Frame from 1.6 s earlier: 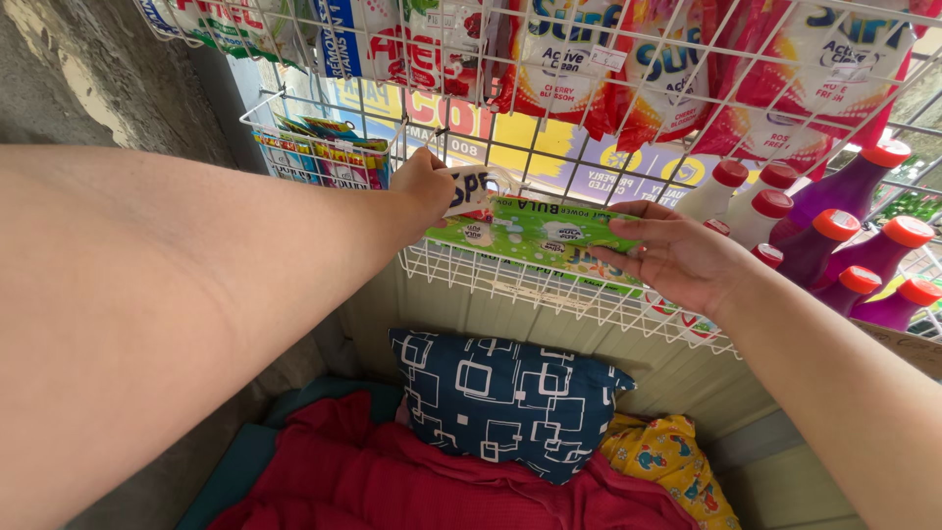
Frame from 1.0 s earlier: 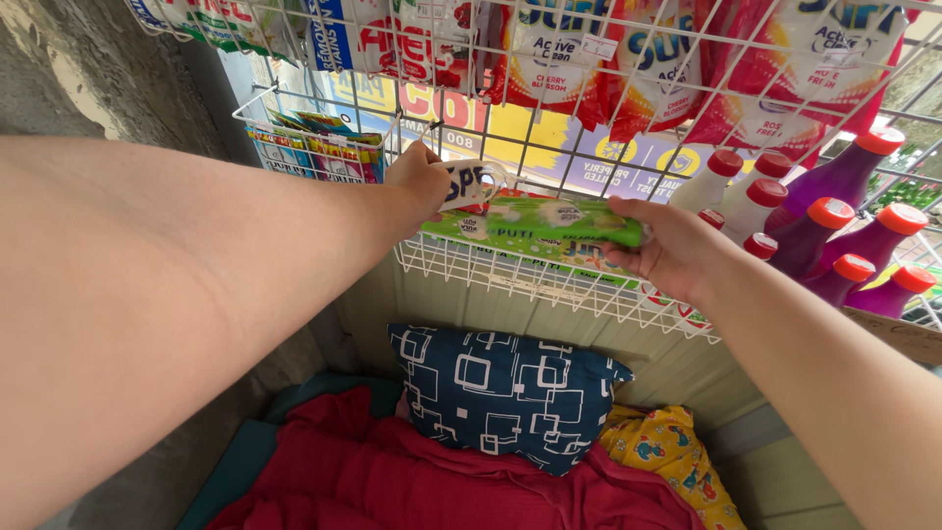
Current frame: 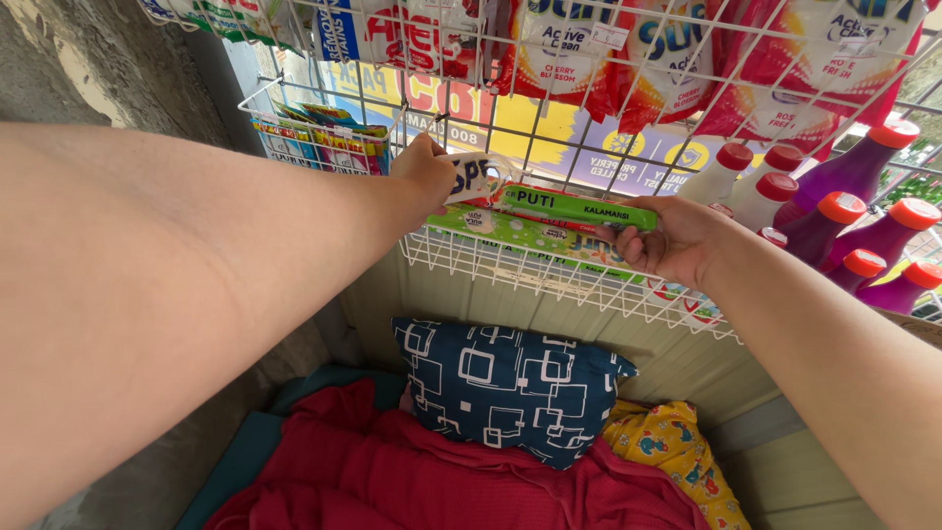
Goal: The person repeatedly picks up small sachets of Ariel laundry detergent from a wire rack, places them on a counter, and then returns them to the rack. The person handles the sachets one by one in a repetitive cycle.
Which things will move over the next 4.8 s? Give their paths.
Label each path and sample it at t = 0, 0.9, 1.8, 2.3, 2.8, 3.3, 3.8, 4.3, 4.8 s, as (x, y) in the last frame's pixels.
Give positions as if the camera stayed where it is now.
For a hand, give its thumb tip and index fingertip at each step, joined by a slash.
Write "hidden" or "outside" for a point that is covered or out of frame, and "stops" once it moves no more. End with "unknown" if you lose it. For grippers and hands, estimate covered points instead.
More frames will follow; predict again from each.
green wrapped detergent bar: (577, 208) hidden hidden (633, 176) (571, 248) (565, 265) (571, 257) (556, 255) (556, 227)
right hand: (621, 203)/(604, 214) (609, 259)/(609, 263) (605, 260)/(559, 267) (654, 211)/(635, 181) (601, 267)/(585, 241) (592, 276)/(585, 246) (575, 293)/(552, 240) (578, 295)/(550, 237) (579, 263)/(568, 228)

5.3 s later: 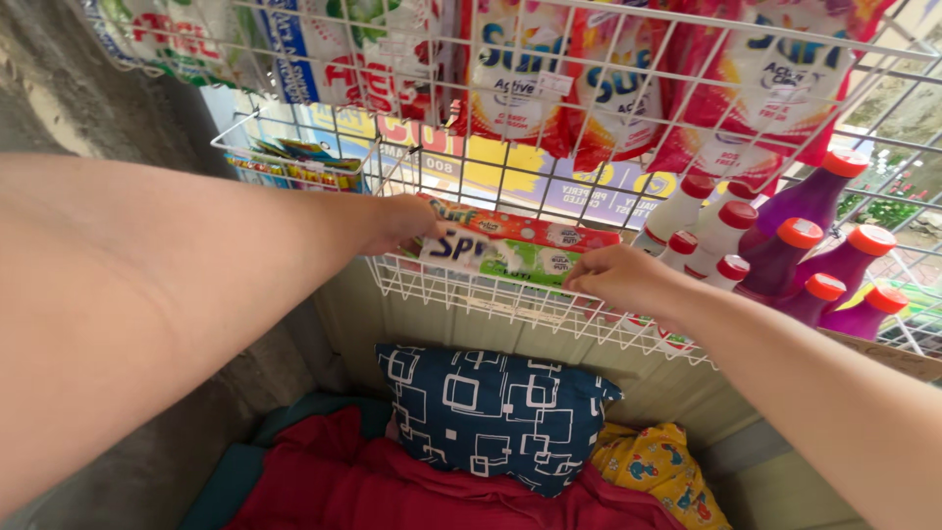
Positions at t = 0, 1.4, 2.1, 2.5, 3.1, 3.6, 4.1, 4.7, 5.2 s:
white Speed detergent bar: (455, 247) (466, 233) (461, 243) (448, 233) (461, 247) (464, 250) (478, 253) (464, 248) (444, 240)
left hand: (444, 234)/(454, 234) (446, 200)/(450, 223) (453, 250)/(455, 246) (437, 233)/(439, 228) (448, 269)/(446, 215) (452, 271)/(436, 214) (471, 276)/(496, 247) (471, 258)/(489, 222) (531, 266)/(510, 271)
right hand: (570, 284)/(565, 293) (490, 222)/(475, 237) (493, 251)/(484, 251) (552, 272)/(541, 265) (591, 246)/(582, 235) (585, 244)/(573, 236) (584, 244)/(573, 237) (568, 249)/(561, 247) (568, 256)/(558, 254)

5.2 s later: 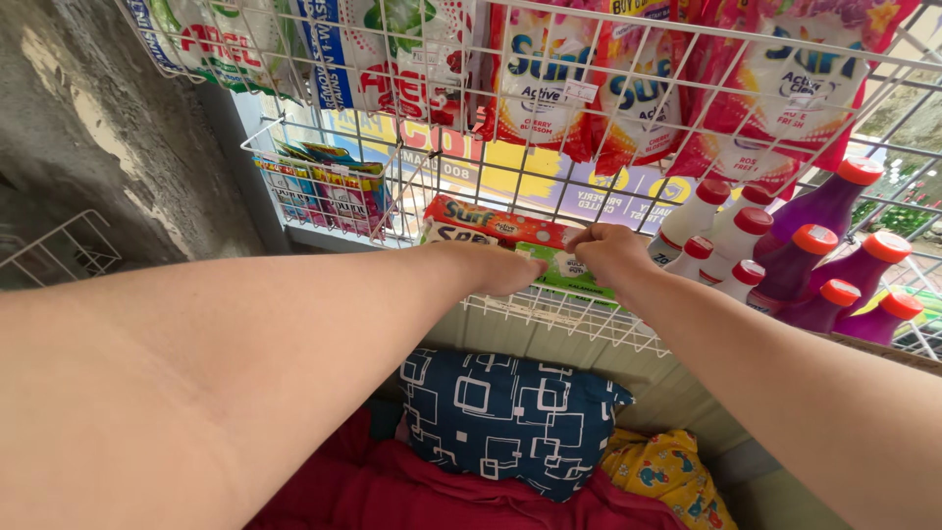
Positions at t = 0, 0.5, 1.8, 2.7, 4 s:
left hand: (546, 264)/(525, 269) (544, 264)/(517, 266) outside (320, 485)/(368, 386) (461, 272)/(449, 277)
right hand: (581, 253)/(572, 252) (582, 252)/(584, 244) outside (507, 490)/(522, 397) (589, 300)/(600, 317)

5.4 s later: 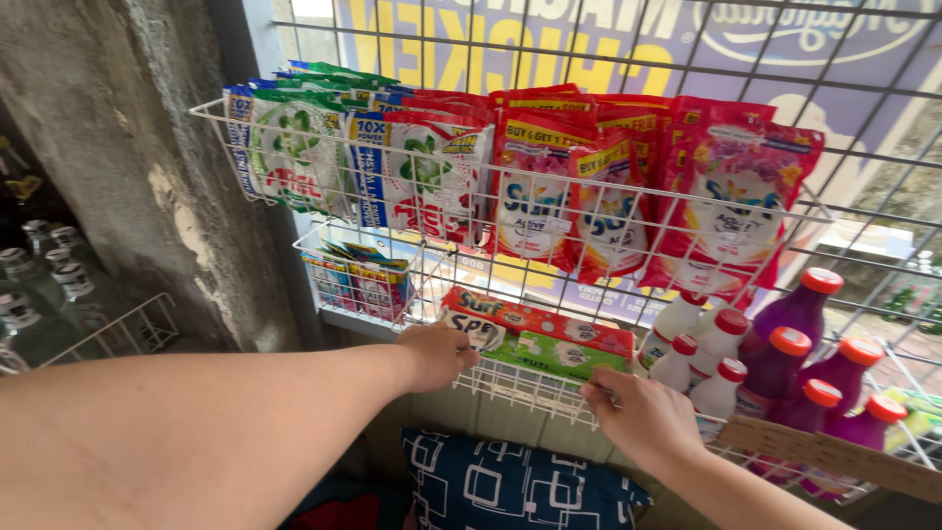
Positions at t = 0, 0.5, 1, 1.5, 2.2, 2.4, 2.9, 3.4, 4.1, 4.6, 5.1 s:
bunch of green Ariel sachets: (291, 153) (291, 153) (291, 153) (291, 153) (291, 153) (291, 153) (291, 153) (291, 153) (278, 172) (268, 163) (273, 165)
left hand: (478, 355)/(466, 352) (481, 354)/(470, 349) (377, 258)/(381, 254) (255, 105)/(261, 81) (238, 133)/(260, 89) (242, 134)/(268, 97) (232, 133)/(267, 98) (235, 134)/(260, 86) (247, 124)/(268, 119) (253, 137)/(269, 115) (244, 143)/(259, 121)
right hand: (586, 389)/(595, 395) (591, 391)/(598, 373) (579, 384)/(579, 365) (379, 219)/(359, 212) (291, 113)/(310, 114) (276, 112)/(286, 103) (273, 132)/(280, 115) (285, 111)/(305, 108) (292, 102)/(312, 104) (234, 119)/(270, 97) (270, 85)/(271, 59)

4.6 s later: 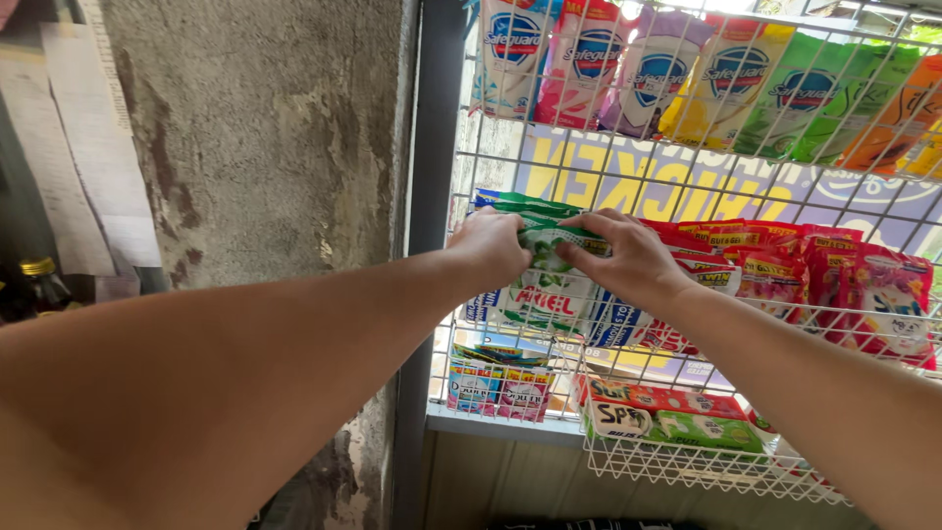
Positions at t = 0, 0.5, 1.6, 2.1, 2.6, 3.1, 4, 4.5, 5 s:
bunch of green Ariel sachets: (540, 280) (544, 281) (593, 219) (440, 401) outside hidden hidden hidden hidden
left hand: (528, 258)/(519, 234) (531, 265)/(530, 244) (539, 198)/(555, 180) (415, 374)/(399, 348) outside unknown
right hand: (558, 251)/(561, 227) (605, 225)/(596, 203) (548, 318)/(523, 320) (451, 369)/(395, 377) outside unknown

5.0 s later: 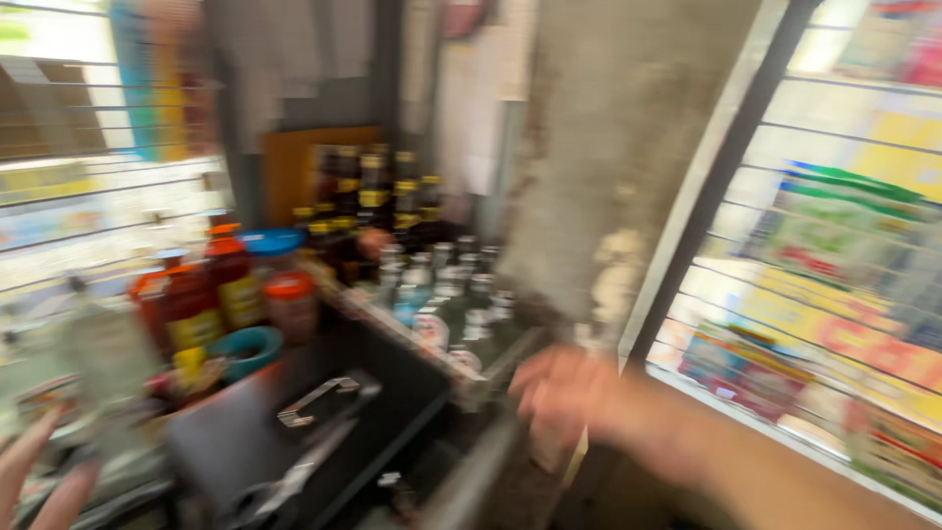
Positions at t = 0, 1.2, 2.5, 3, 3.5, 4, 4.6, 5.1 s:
bunch of green Ariel sachets: (839, 228) (820, 257) (820, 183) outside outside outside outside outside
left hand: (185, 401)/(143, 346) (862, 273)/(871, 190) (838, 147)/(832, 105) (315, 521)/(320, 465) outside outside outside outside
right hand: (551, 403)/(536, 396) (924, 252)/(921, 221) (886, 203)/(869, 177) outside/(262, 439) outside outside outside outside

